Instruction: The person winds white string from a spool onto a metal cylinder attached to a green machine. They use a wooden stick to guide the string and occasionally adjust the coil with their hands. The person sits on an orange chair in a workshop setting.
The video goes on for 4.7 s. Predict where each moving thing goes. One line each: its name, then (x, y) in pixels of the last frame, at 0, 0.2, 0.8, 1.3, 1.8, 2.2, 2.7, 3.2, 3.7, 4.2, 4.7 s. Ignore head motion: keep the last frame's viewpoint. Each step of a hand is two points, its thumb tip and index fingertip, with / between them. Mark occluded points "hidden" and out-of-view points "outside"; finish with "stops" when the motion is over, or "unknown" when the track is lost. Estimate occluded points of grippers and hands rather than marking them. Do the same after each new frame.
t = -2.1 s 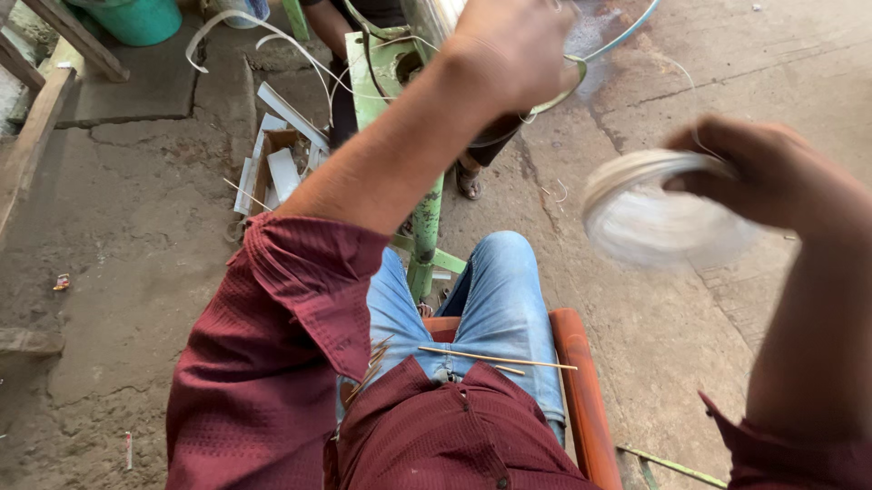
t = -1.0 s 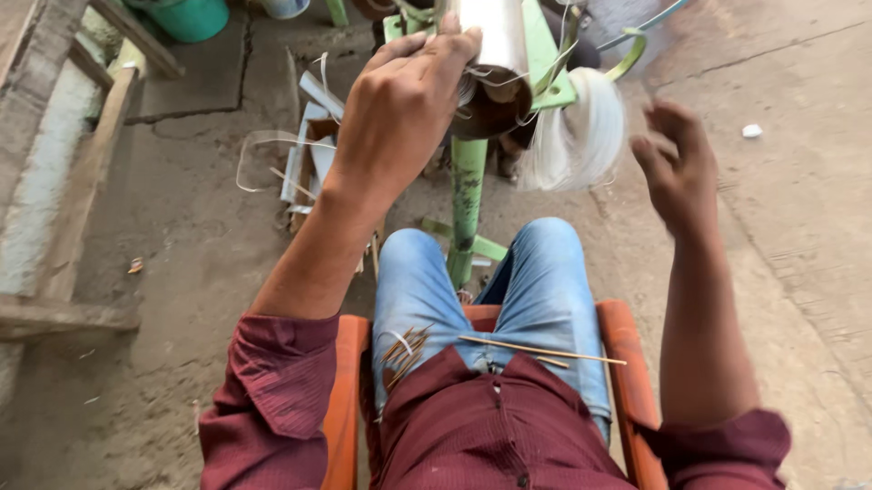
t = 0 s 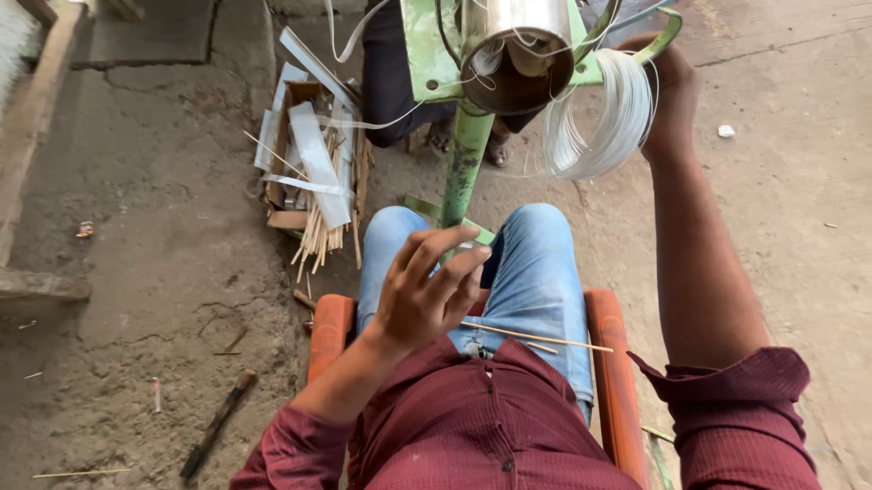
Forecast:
small white wire coil: hidden hidden (626, 27) (619, 178) (522, 270) (521, 275) (495, 282) (520, 282) (525, 285) (633, 261) (571, 315)
left hand: (477, 266)/(482, 248) (474, 293)/(476, 277) (479, 316)/(484, 302) (510, 354)/(512, 345) (436, 236)/(470, 253) (448, 263)/(492, 290) (394, 256)/(443, 286) (429, 267)/(452, 316) (461, 277)/(475, 323) (516, 372)/(512, 369) (548, 353)/(600, 318)
right hand: (603, 72)/(619, 51) (572, 82)/(605, 65) outside (682, 160)/(661, 162) (541, 353)/(521, 340) (497, 352)/(503, 314) (532, 342)/(532, 329) (554, 344)/(538, 322) (577, 351)/(571, 287) (653, 254)/(646, 281) (588, 292)/(568, 272)

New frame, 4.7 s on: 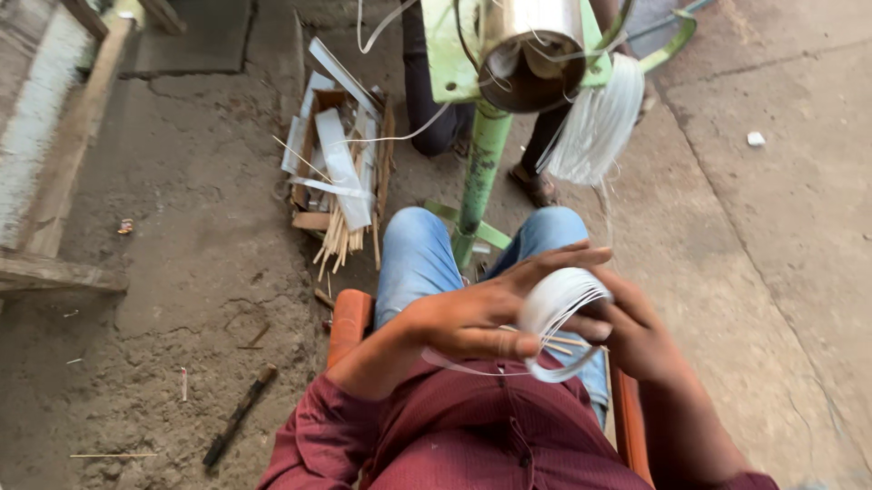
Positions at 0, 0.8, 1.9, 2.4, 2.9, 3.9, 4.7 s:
small white wire coil: (563, 320) (526, 275) (517, 269) (511, 280) (510, 298) (548, 269) (562, 279)
left hand: (525, 351)/(582, 320) (497, 259)/(532, 233) (500, 278)/(518, 263) (490, 299)/(504, 294) (505, 306)/(539, 273) (531, 258)/(558, 223) (562, 227)/(562, 251)
right hand: (587, 299)/(568, 279) (539, 322)/(553, 296) (508, 303)/(528, 289) (532, 266)/(534, 248) (526, 274)/(530, 263) (538, 310)/(588, 265) (534, 297)/(552, 296)

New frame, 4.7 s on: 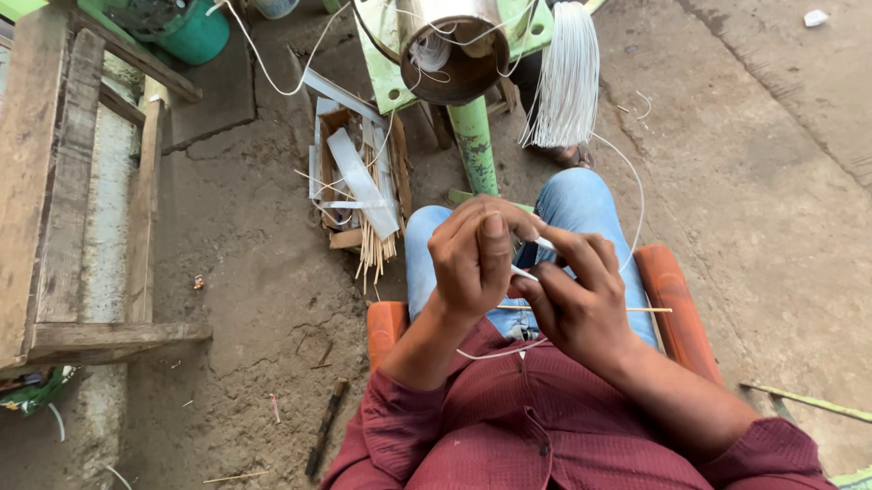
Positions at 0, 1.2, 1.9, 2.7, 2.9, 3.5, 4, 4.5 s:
small white wire coil: (531, 259) (497, 230) (491, 226) (494, 239) (505, 238) (501, 243) stops
left hand: (497, 214)/(517, 232) (450, 201)/(482, 234) (464, 207)/(504, 179) (472, 233)/(506, 218) (474, 222)/(496, 253) (479, 241)/(510, 242) (481, 246)/(510, 220) (485, 247)/(511, 223)
right hand: (517, 280)/(536, 274) (538, 217)/(503, 189) (549, 219)/(518, 193) (541, 237)/(518, 208) (554, 233)/(529, 204) (551, 238)/(525, 210) (548, 243)/(524, 210) (543, 243)/(526, 209)

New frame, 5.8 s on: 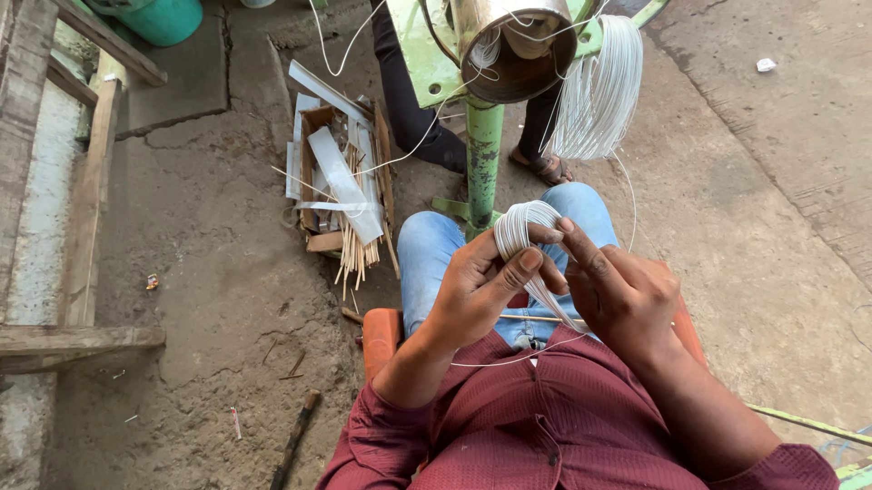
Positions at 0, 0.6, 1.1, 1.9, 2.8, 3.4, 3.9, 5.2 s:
left hand: (532, 257)/(557, 235) (532, 257)/(556, 238) (530, 258)/(555, 236) (536, 258)/(560, 239) (533, 255)/(556, 236) (534, 256)/(558, 237) (536, 257)/(560, 238) (522, 242)/(551, 219)

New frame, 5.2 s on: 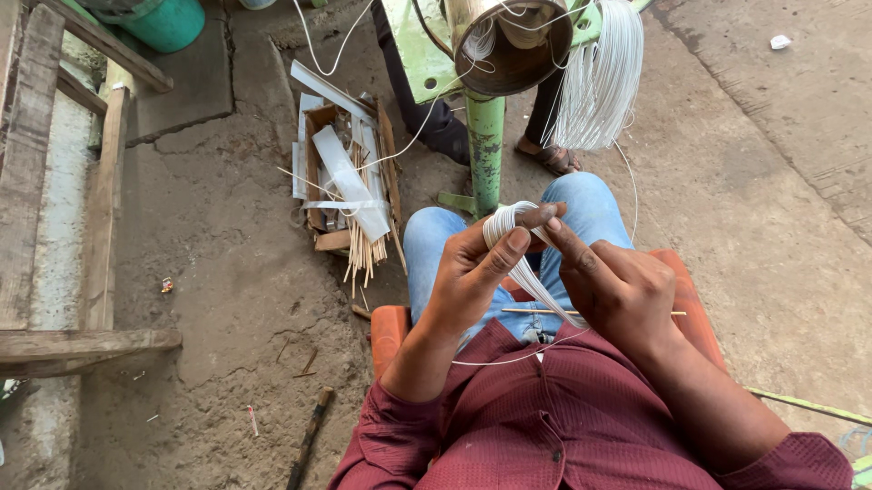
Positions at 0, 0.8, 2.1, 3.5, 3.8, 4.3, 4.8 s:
small white wire coil: (523, 255) (525, 252) (538, 143) (611, 139) (584, 124) (572, 136) (551, 147)
left hand: (514, 237)/(544, 213) (516, 228)/(548, 209) (526, 112)/(565, 87) (588, 104)/(572, 93) (532, 147)/(518, 130) (506, 121)/(522, 49) (486, 117)/(498, 50)
right hand: (574, 254)/(552, 220) (576, 251)/(557, 216) (587, 153)/(570, 102) (638, 144)/(643, 90) (621, 112)/(607, 63) (561, 60)/(554, 41) (531, 70)/(508, 39)

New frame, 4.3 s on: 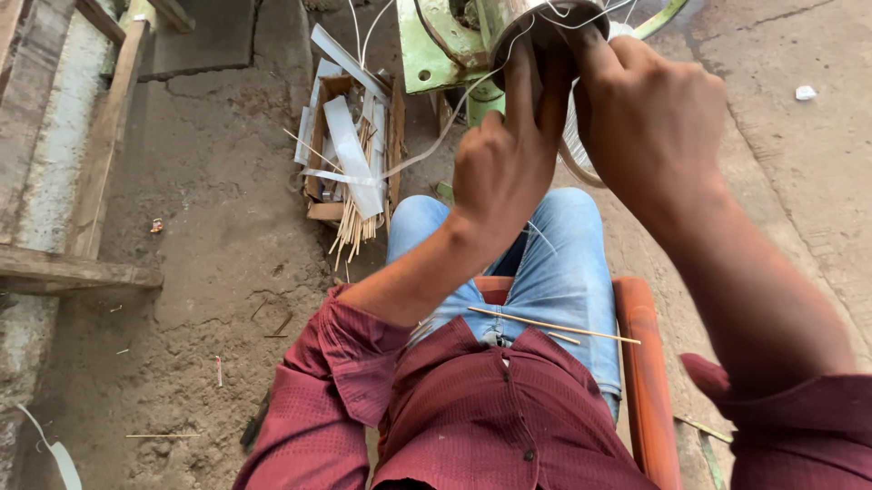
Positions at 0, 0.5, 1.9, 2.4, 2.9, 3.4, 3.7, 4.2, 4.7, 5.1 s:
small white wire coil: (586, 143) (564, 151) (556, 136) (532, 138) (529, 130) (528, 128) (532, 121) (539, 119) (538, 117) (521, 123)
left hand: (524, 118)/(554, 48) (505, 110)/(529, 44) (515, 114)/(518, 38) (489, 89)/(479, 32) (489, 92)/(478, 78) (496, 93)/(492, 51) (493, 87)/(483, 55) (498, 80)/(490, 97) (492, 88)/(487, 68) (489, 91)/(482, 62)
right hand: (590, 65)/(586, 45) (558, 70)/(541, 35) (567, 66)/(573, 78) (554, 72)/(563, 89) (550, 75)/(555, 81) (519, 71)/(520, 65) (531, 61)/(535, 47) (537, 63)/(546, 51) (540, 68)/(549, 59) (530, 102)/(545, 96)

